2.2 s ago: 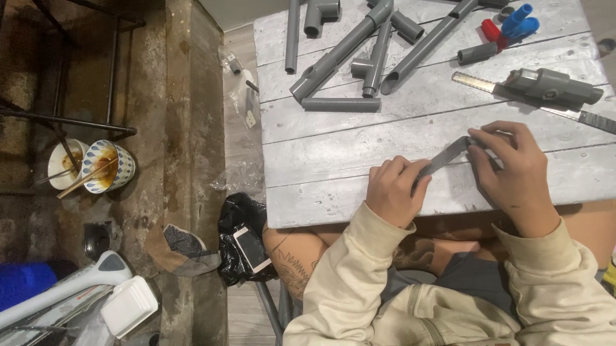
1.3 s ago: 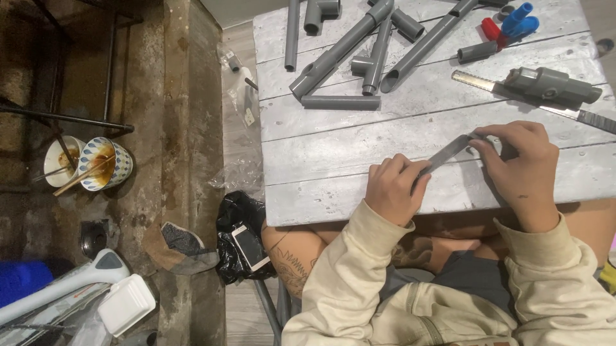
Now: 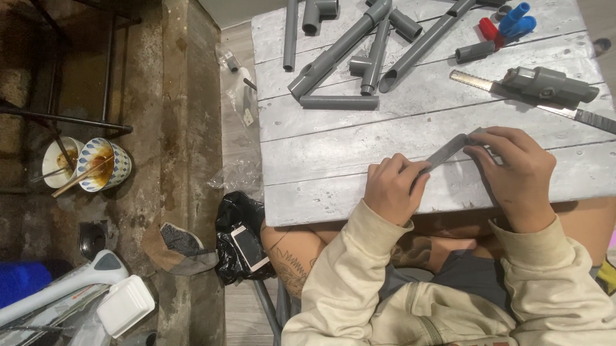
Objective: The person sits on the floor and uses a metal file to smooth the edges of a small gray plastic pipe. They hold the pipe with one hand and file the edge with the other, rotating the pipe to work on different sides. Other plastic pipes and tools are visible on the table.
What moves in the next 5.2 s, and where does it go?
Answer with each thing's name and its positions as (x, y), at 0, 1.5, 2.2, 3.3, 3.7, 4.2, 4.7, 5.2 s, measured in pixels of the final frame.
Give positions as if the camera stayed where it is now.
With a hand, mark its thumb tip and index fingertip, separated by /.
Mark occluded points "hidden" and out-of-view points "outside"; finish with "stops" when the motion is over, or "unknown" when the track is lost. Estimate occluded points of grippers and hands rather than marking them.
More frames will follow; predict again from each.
flat metal file: (456, 146) (451, 150) (448, 149) (438, 161) (450, 152) (442, 131) (454, 138) (449, 150)
small gray plastic pipe piece: hidden hidden hidden (407, 171) (393, 170) (403, 161) (418, 156) (421, 155)
left hand: (424, 176)/(427, 166) (424, 176)/(426, 165) (422, 177)/(423, 154) (426, 175)/(418, 162) (412, 171)/(402, 160) (410, 170)/(418, 151) (428, 160)/(423, 146) (425, 159)/(427, 148)
right hand: (469, 150)/(476, 134) (461, 148)/(460, 138) (463, 147)/(462, 135) (442, 171)/(432, 152) (471, 148)/(473, 143) (459, 157)/(455, 140) (471, 161)/(459, 138) (471, 169)/(453, 146)

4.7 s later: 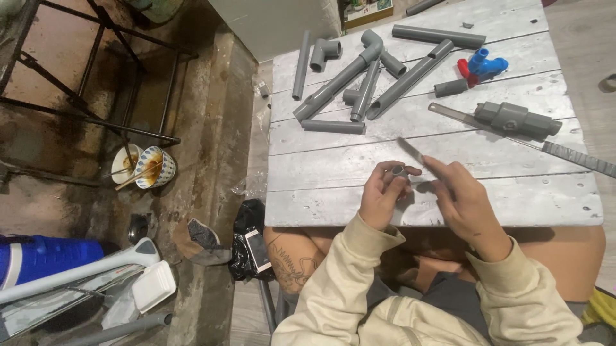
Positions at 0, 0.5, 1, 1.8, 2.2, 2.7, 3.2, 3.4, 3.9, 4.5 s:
flat metal file: (423, 159) (416, 168) (409, 173) (411, 171) (409, 174) (426, 164) (410, 173) stops
left hand: (402, 177)/(402, 165) (400, 176)/(406, 167) (394, 170)/(400, 162) (408, 176)/(412, 174) (397, 171)/(404, 168) (399, 173)/(404, 161) (405, 177)/(406, 171) (392, 173)/(396, 166) (397, 173)/(400, 164) (405, 175)/(410, 174)
right hand: (438, 180)/(426, 159) (436, 187)/(419, 165) (428, 192)/(412, 170) (430, 192)/(413, 170) (429, 196)/(412, 172) (443, 187)/(430, 161) (428, 196)/(412, 173) (427, 197)/(409, 176) (428, 197)/(411, 175) (430, 196)/(414, 174)

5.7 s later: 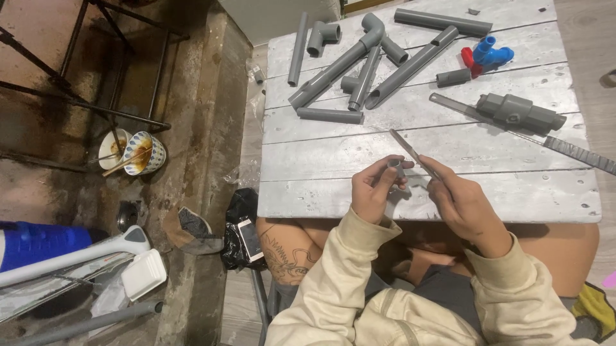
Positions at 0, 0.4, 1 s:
flat metal file: (415, 156) (402, 165) (398, 167)
right hand: (438, 186)/(421, 156) (430, 191)/(413, 167) (420, 201)/(403, 170)

